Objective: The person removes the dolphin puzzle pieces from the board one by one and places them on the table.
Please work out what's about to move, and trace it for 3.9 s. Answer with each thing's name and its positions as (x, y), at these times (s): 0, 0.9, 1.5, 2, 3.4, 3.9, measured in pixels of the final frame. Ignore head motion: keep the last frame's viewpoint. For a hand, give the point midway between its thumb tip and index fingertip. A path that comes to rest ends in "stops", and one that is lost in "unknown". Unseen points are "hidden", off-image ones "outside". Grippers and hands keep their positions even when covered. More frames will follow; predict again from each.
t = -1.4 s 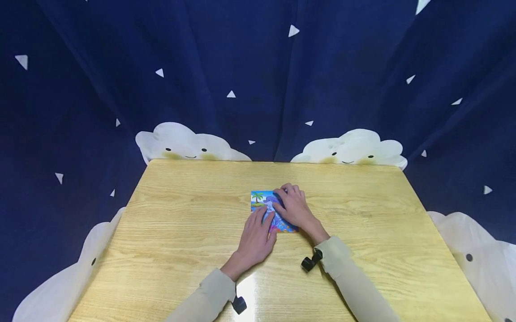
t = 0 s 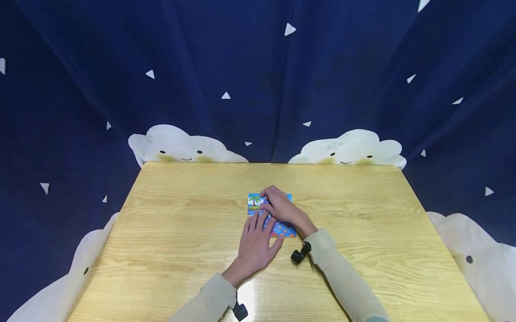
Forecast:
palm tree puzzle piece: (255, 199) (255, 200) (255, 200) (255, 200) (291, 192) (308, 190)
right hand: (262, 200) (263, 201) (260, 200) (262, 201) (295, 194) (314, 193)

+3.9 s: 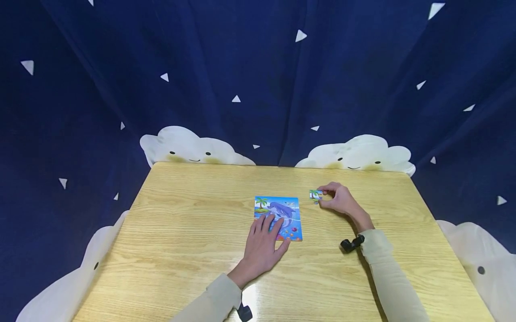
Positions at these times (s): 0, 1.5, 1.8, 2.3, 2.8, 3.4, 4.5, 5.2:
right hand: (320, 197) (323, 193) (317, 196) (298, 205) (290, 206) (283, 204) stops

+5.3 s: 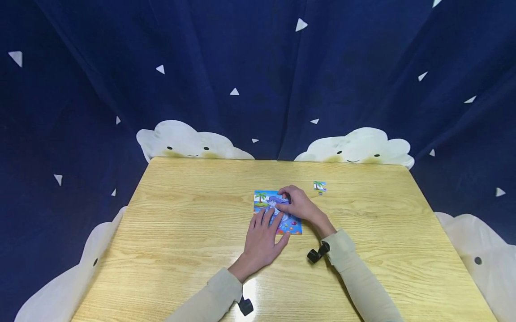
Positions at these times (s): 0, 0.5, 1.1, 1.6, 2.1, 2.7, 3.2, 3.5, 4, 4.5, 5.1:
purple dolphin head puzzle piece: (276, 198) (276, 198) (281, 197) (289, 196) (305, 191) (324, 187) (337, 187) stops
right hand: (279, 200) (279, 200) (284, 200) (293, 198) (309, 193) (328, 190) (341, 189) (341, 189) (342, 189) (342, 188) (335, 190)

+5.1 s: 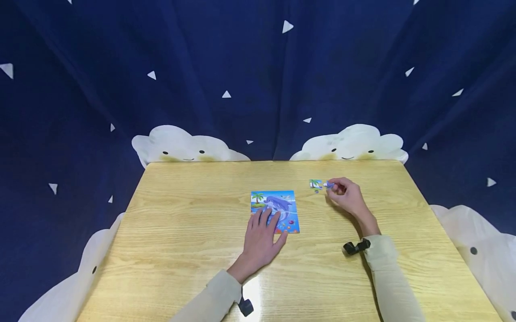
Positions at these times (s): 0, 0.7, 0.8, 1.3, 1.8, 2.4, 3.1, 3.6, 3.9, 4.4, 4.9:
right hand: (330, 188) (301, 199) (299, 200) (291, 199) (291, 200) (292, 201) (290, 199) (291, 198) (292, 194) (291, 194) (290, 199)

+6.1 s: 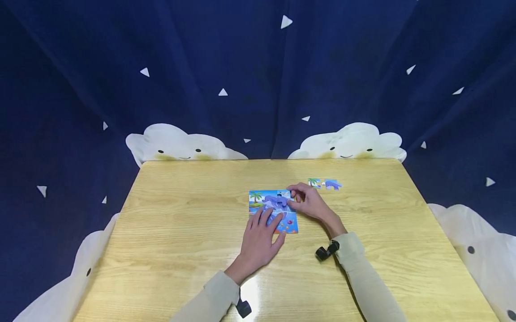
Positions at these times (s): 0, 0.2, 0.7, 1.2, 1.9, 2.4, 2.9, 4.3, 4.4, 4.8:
sky and dolphin back puzzle piece: (284, 197) (287, 197) (308, 190) (331, 186) (349, 186) stops
right hand: (289, 197) (294, 196) (314, 191) (337, 186) (355, 186) (355, 185) (353, 186) (271, 205) (271, 205) (266, 207)

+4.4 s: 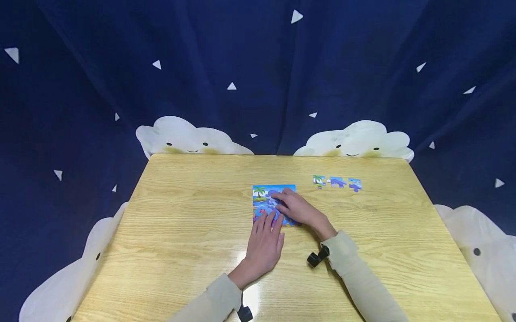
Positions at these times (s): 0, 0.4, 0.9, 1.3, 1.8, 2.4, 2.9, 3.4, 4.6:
blue sea puzzle piece: (261, 205) (261, 205) (261, 205) (261, 204) (263, 204) (267, 204) (272, 204) (285, 203) (299, 201)
right hand: (275, 200) (270, 202) (271, 202) (269, 203) (269, 204) (270, 205) (275, 202) (289, 201) (304, 202)

